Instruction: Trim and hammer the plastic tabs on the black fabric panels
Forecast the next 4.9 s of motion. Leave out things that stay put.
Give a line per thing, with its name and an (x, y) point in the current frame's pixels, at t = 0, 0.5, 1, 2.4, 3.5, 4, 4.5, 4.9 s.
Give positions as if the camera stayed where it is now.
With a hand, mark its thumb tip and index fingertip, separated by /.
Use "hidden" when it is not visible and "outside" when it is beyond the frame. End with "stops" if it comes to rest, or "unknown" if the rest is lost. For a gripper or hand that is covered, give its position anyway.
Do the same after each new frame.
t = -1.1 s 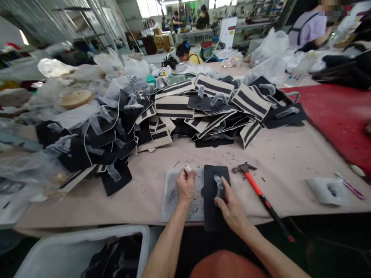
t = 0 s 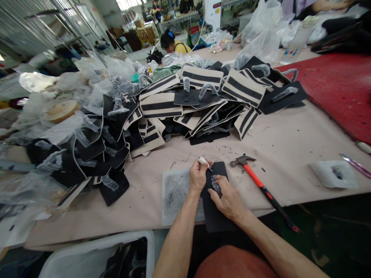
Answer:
claw hammer with orange and black handle: (263, 188) (263, 188) (263, 188) (266, 197) (259, 179) (265, 174) stops
white-handled punch tool: (203, 162) (206, 163) (205, 163) (212, 167) (213, 171) (209, 163) (206, 157) (203, 149)
black fabric panel with plastic-wrapped handle: (219, 196) (219, 196) (219, 197) (222, 199) (221, 202) (218, 194) (216, 178) (219, 197)
left hand: (206, 162)/(206, 160) (209, 163)/(209, 162) (209, 163)/(208, 161) (215, 170)/(217, 167) (215, 172)/(217, 169) (217, 168)/(215, 161) unknown
right hand: (211, 190)/(213, 184) (212, 190)/(214, 184) (212, 190)/(214, 184) (255, 186)/(256, 191) (248, 180)/(257, 185) (240, 182)/(237, 172) (213, 182)/(214, 179) (218, 186)/(210, 181)

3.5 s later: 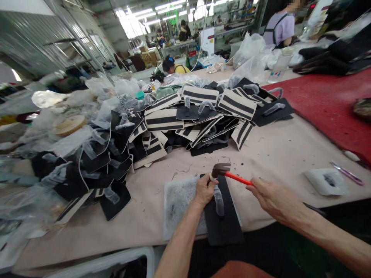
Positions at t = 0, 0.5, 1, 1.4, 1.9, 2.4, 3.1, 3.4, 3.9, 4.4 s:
claw hammer with orange and black handle: (256, 185) (263, 181) (263, 181) (263, 181) (263, 181) (263, 181) (263, 181) (263, 185) (259, 179) (251, 179)
white-handled punch tool: (213, 178) (209, 171) (207, 165) (203, 157) (179, 173) (201, 168) (206, 172) (209, 172) stops
black fabric panel with plastic-wrapped handle: (222, 209) (219, 201) (216, 185) (220, 204) (216, 200) (219, 202) (221, 201) stops
left hand: (215, 179)/(217, 177) (216, 176)/(215, 169) unknown
right hand: (246, 185)/(254, 190) (239, 188)/(236, 179) (214, 190)/(215, 187) (219, 194)/(211, 189) (216, 192)/(216, 181) (210, 196)/(214, 188) (211, 197)/(213, 187) (247, 184)/(250, 176) (251, 174)/(250, 182) (242, 175)/(247, 181)

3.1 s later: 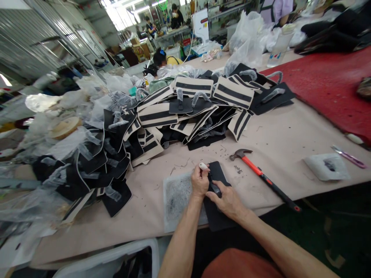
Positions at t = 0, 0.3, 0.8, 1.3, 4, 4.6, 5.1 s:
claw hammer with orange and black handle: (261, 175) (262, 176) (256, 171) (246, 172) (244, 178) stops
white-handled punch tool: (203, 167) (206, 168) (208, 169) (208, 168) (174, 177) stops
black fabric panel with plastic-wrapped handle: (239, 123) (239, 123) (239, 123) (239, 123) (239, 123) (228, 154) (217, 188)
left hand: (207, 168)/(207, 166) (209, 170)/(211, 167) (210, 172)/(212, 168) (209, 172)/(212, 169) (177, 176)/(182, 179) (181, 174)/(183, 177) (182, 175)/(183, 177)
right hand: (209, 192)/(212, 182) (245, 177)/(248, 169) (247, 167)/(247, 175) (237, 169)/(243, 174) (192, 151)/(191, 148) unknown

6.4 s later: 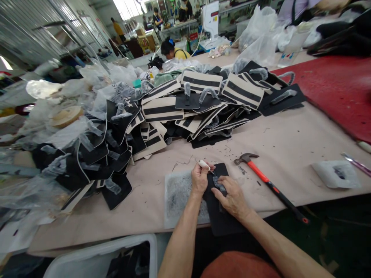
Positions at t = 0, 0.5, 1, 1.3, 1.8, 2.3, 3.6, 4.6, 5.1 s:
claw hammer with orange and black handle: (268, 182) (268, 182) (271, 184) (273, 200) (264, 181) (258, 182) (266, 182) stops
white-handled punch tool: (203, 164) (206, 165) (219, 169) (215, 168) (212, 169) (215, 169) (215, 168) (190, 164) (201, 164)
left hand: (208, 165)/(208, 165) (210, 166)/(211, 165) (219, 173)/(221, 169) (217, 172)/(219, 169) (215, 171)/(218, 171) (216, 172)/(218, 171) (222, 167)/(214, 166) (197, 164)/(194, 165) (205, 164)/(203, 162)
right hand: (214, 189)/(217, 184) (215, 188)/(217, 183) (257, 179)/(261, 174) (258, 186)/(260, 189) (247, 174)/(254, 180) (247, 175)/(252, 181) (220, 182)/(215, 180) (221, 192)/(233, 194) (219, 190)/(223, 205)

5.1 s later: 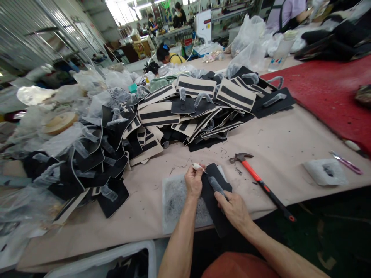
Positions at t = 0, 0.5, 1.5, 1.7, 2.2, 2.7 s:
claw hammer with orange and black handle: (260, 182) (260, 182) (260, 182) (261, 182) (264, 172) (256, 183)
white-handled punch tool: (198, 167) (203, 164) (210, 169) (212, 171) (212, 170) (212, 173)
black fabric panel with plastic-wrapped handle: (219, 198) (221, 197) (224, 201) (225, 202) stops
left hand: (202, 167)/(200, 165) (208, 165)/(207, 163) (213, 171)/(213, 169) (214, 173)/(215, 170) (214, 174)/(216, 171) (214, 174)/(217, 173)
right hand: (216, 192)/(220, 206) (216, 194)/(221, 207) (232, 188)/(235, 192) (255, 182)/(258, 178) (254, 172)/(255, 180) (246, 180)/(253, 185)

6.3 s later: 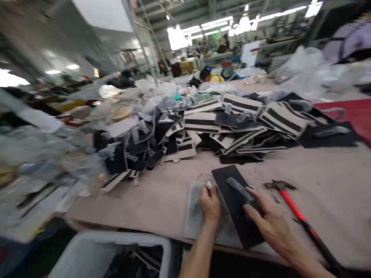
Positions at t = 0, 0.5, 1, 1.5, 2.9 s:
claw hammer with orange and black handle: (300, 219) (300, 219) (300, 219) (300, 219) (296, 204)
white-handled punch tool: hidden (216, 184) (232, 180) (231, 179) (242, 188)
black fabric panel with plastic-wrapped handle: hidden (261, 218) (257, 219) (256, 217) (258, 226)

